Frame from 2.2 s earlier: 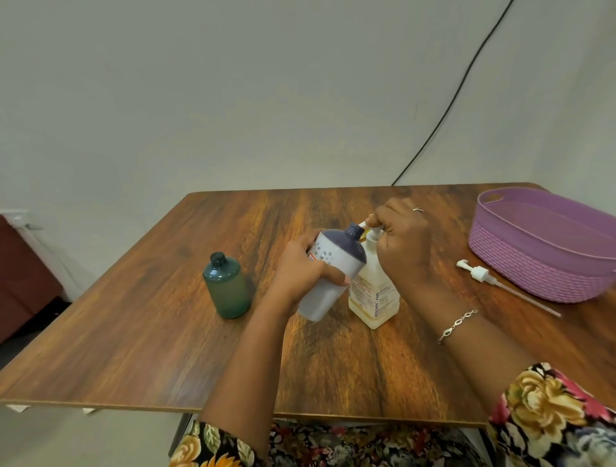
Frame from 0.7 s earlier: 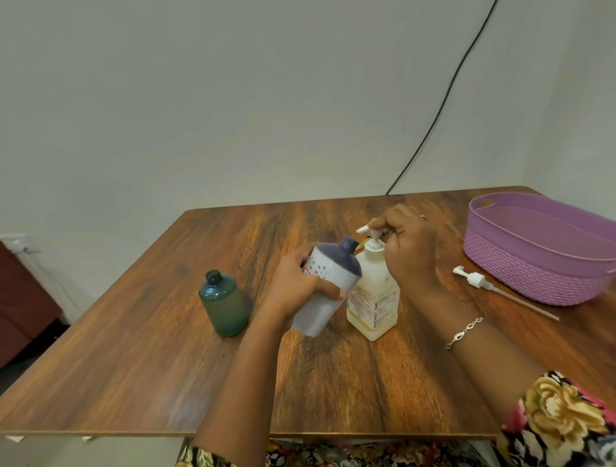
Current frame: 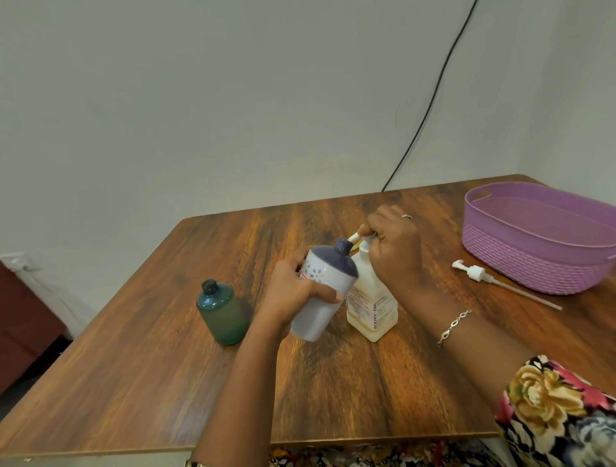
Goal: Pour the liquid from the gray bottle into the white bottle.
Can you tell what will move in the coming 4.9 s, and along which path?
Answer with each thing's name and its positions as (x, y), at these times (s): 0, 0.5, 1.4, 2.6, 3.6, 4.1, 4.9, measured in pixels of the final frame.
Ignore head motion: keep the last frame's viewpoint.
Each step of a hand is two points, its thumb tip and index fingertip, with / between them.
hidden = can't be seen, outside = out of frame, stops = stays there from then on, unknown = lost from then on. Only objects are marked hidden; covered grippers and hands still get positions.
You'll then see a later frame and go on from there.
right hand: (376, 228)/(365, 238) (378, 229)/(366, 236) (377, 232)/(367, 236) (382, 219)/(368, 226) stops

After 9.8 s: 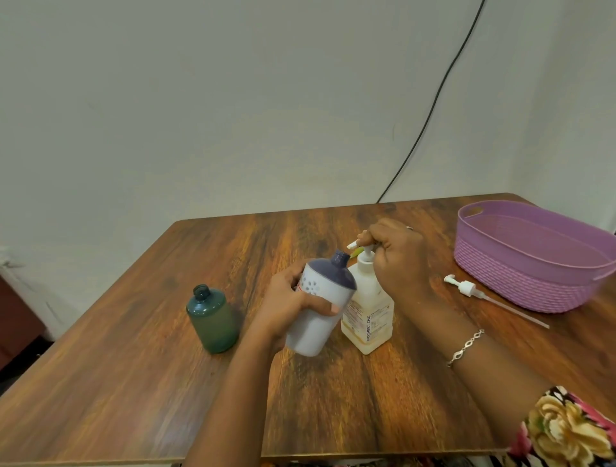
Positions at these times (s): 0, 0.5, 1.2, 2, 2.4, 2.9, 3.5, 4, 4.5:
right hand: (377, 236)/(363, 243) (376, 228)/(363, 239) (375, 234)/(362, 242) (375, 227)/(364, 237) (375, 231)/(363, 241) (376, 229)/(363, 237) (378, 236)/(363, 240) (373, 229)/(358, 230) (372, 235)/(356, 235)

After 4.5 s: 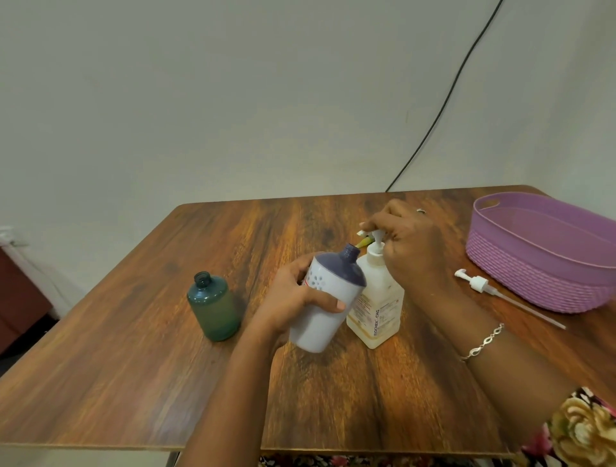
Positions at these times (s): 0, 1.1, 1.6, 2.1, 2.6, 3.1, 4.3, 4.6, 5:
right hand: (385, 226)/(367, 225) (383, 234)/(366, 236) (385, 237)/(367, 235) (385, 235)/(367, 235) (384, 237)/(367, 238) (388, 235)/(367, 232) (388, 238)/(370, 237) (387, 232)/(369, 228) (390, 243)/(366, 234)

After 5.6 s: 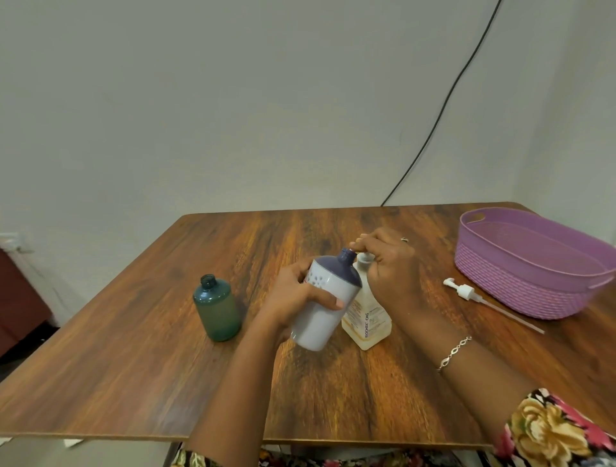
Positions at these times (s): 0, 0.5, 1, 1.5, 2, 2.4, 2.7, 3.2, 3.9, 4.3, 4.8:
right hand: (374, 249)/(356, 247) (376, 243)/(358, 243) (377, 241)/(358, 238) (378, 236)/(360, 231) (380, 238)/(361, 233) (380, 249)/(360, 244) (381, 240)/(361, 235) (383, 236)/(362, 230) (380, 240)/(361, 239) (383, 244)/(362, 239) (379, 248)/(358, 245)

